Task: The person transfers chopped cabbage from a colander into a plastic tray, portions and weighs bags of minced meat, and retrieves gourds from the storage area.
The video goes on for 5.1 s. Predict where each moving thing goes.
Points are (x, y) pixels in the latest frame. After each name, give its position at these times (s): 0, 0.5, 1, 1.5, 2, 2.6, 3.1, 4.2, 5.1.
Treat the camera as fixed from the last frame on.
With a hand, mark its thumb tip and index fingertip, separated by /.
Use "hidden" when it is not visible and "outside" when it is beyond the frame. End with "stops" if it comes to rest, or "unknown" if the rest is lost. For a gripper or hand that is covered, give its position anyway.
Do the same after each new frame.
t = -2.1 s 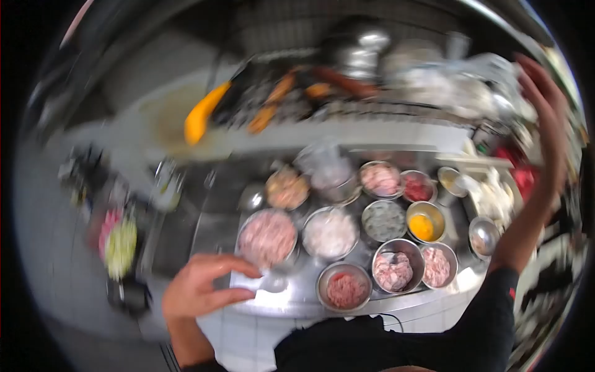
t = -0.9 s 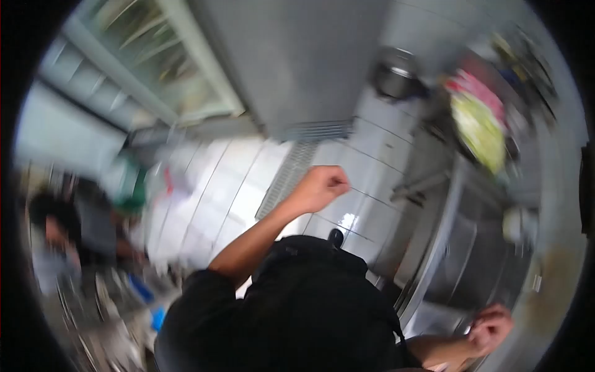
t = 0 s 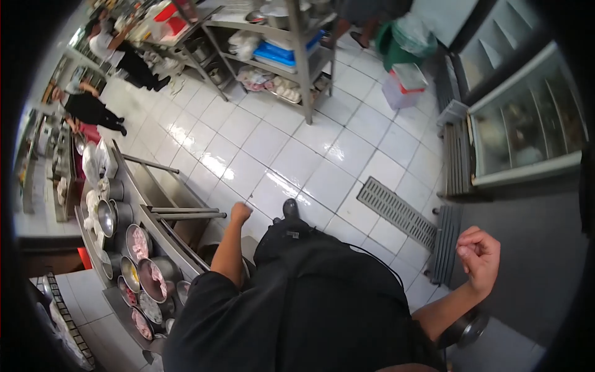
left hand: (250, 207)/(246, 209) (211, 168)/(211, 169) (178, 113)/(178, 113) (165, 87)/(166, 89) (168, 74)/(168, 76) (165, 72)/(166, 74) (153, 74)/(154, 77) (102, 150)/(103, 151) (91, 248)/(94, 250)
right hand: (461, 245)/(464, 242) (358, 171)/(359, 173) (307, 115)/(309, 116) (195, 47)/(196, 48) (160, 29)/(161, 29) (144, 30)/(145, 30) (143, 35)/(143, 34) (116, 94)/(117, 95) (81, 201)/(82, 204)

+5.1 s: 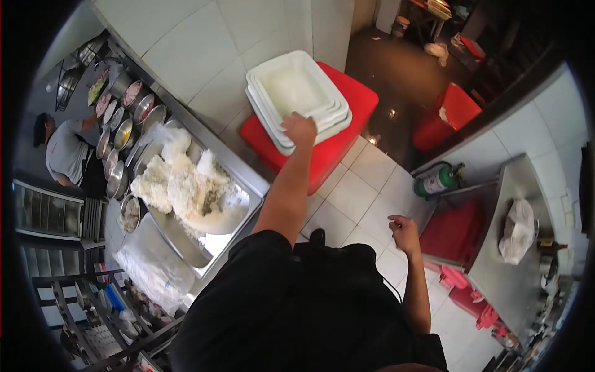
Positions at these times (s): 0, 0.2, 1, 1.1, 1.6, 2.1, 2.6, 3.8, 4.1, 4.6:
large white perforated plastic basket: (297, 102) (297, 102) (291, 99) (291, 98) (286, 89) (315, 56) (315, 42) (356, 25) (325, 34) (208, 240)
nested smaller white plastic baskets: (292, 91) (293, 90) (288, 93) (287, 92) (277, 86) (302, 59) (297, 72) (297, 82) (293, 93) (293, 93)
left hand: (310, 116)/(295, 115) (282, 110)/(272, 109) (277, 116)/(262, 117) (276, 117)/(260, 116) (280, 120)/(263, 124) (325, 81)/(316, 90) (306, 87)/(298, 85) (289, 83)/(267, 86) (282, 106)/(286, 105) (285, 361)/(260, 355)
right hand: (391, 222)/(390, 217) (387, 170)/(385, 167) (324, 92)/(328, 80) (324, 93)/(328, 81) (307, 63)/(311, 63) (326, 32)/(334, 30) (341, 21)/(345, 19) (395, 26)/(397, 23) (392, 20)/(379, 11) (290, 158)/(276, 151)

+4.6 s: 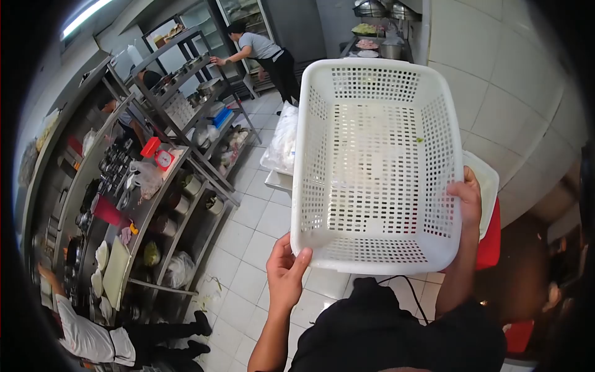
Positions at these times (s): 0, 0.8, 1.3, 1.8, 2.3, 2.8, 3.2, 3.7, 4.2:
large white perforated plastic basket: (377, 166) (281, 81) (275, 91) (284, 87) (252, 139) (292, 112) (271, 75) (277, 62) (272, 64)
left hand: (309, 245)/(302, 227) (175, 192)/(180, 195) (205, 142)/(209, 143) (225, 120)/(229, 123) (237, 124)/(242, 130) (253, 77)/(263, 85) (266, 68)/(275, 69) (267, 60)/(270, 57) (262, 61)/(264, 58)
right hand: (453, 185)/(452, 175) (315, 71)/(319, 72) (274, 80)/(278, 79) (280, 89)/(281, 89) (202, 161)/(211, 158) (248, 128)/(266, 124) (264, 93)/(267, 91) (295, 66)/(297, 63) (312, 75)/(313, 76)

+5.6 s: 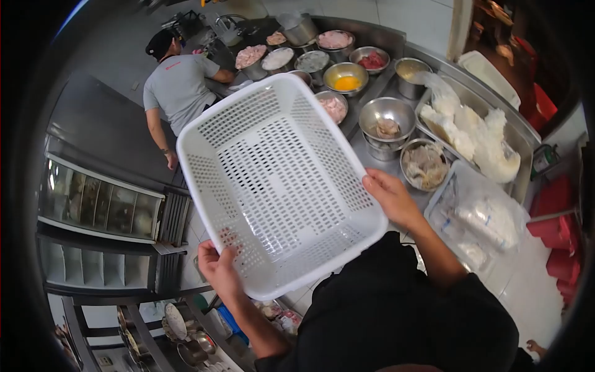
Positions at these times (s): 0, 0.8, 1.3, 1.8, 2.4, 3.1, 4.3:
large white perforated plastic basket: (279, 184) (353, 124) (395, 131) (405, 110) (186, 215) (144, 201) (174, 124)
left hand: (229, 246)/(218, 240) (264, 145)/(265, 135) (274, 120)/(286, 122) (275, 114)/(281, 119) (143, 259)/(153, 255) (133, 266)/(137, 265) (158, 150)/(163, 152)
right hand: (362, 179)/(358, 173) (397, 162)/(409, 158) (444, 195)/(450, 191) (461, 142)/(466, 137) (181, 264)/(176, 251) (146, 174)/(145, 172) (177, 103)/(180, 100)

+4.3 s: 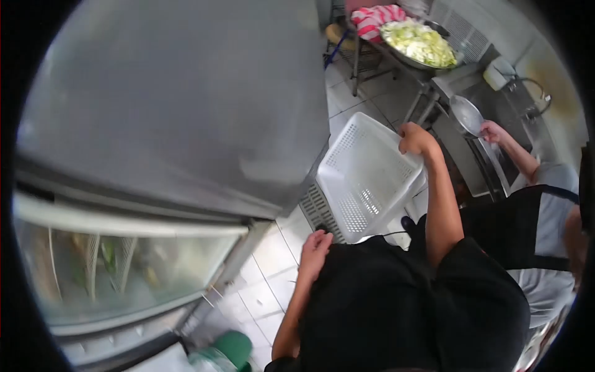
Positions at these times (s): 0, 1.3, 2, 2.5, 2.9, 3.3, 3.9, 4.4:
large white perforated plastic basket: (370, 179) (328, 19) (328, 20) (323, 28) (328, 40) (364, 60) (376, 45) (365, 43)
large metal colander: (416, 50) (414, 75) (412, 70) (411, 69) (405, 67) (404, 69) (393, 47) (385, 37)
chopped cabbage: (418, 43) (418, 71) (415, 66) (412, 64) (405, 61) (401, 57) (385, 32) (371, 20)
left hand: (329, 232)/(324, 229) (308, 19)/(303, 7) (304, 9)/outside (303, 10)/(303, 2) (308, 21)/(311, 14) (339, 55)/(343, 49) (358, 70)/(359, 64) (359, 67)/(358, 63)
right hand: (404, 146)/(401, 135) (439, 104)/(440, 107) (421, 104)/(425, 103) (425, 108)/(427, 108) (424, 108)/(423, 109) (430, 108)/(432, 107) (425, 75)/(428, 75) (418, 57)/(422, 54)

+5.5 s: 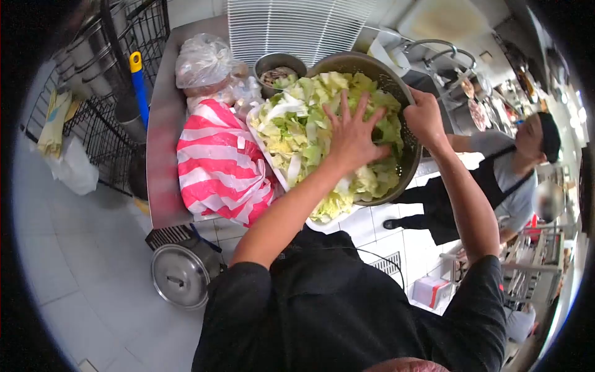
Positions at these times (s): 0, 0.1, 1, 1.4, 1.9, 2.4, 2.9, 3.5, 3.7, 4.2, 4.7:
large metal colander: (361, 128) (366, 128) (350, 109) (361, 101) (376, 94) (384, 87) (389, 73) (457, 104) (467, 116) (492, 137) (477, 123)
chopped cabbage: (321, 139) (326, 140) (314, 149) (319, 154) (322, 150) (333, 150) stops
left hand: (387, 145)/(386, 106) (387, 148)/(385, 109) (364, 162)/(351, 125) (374, 132)/(369, 95) (351, 132)/(344, 110) (386, 118)/(388, 97) (341, 117)/(331, 113) (300, 95)/(288, 88) (310, 103)/(298, 92) (389, 146)/(383, 125) (365, 136)/(361, 126)
right hand: (408, 103)/(398, 85) (409, 104)/(401, 85) (372, 136)/(360, 98) (398, 147)/(389, 110) (417, 149)/(416, 118) (428, 147)/(426, 121) (444, 126)/(447, 96) (505, 159)/(514, 146) (515, 171)/(520, 159) (525, 193)/(535, 187) (521, 184)/(531, 175)

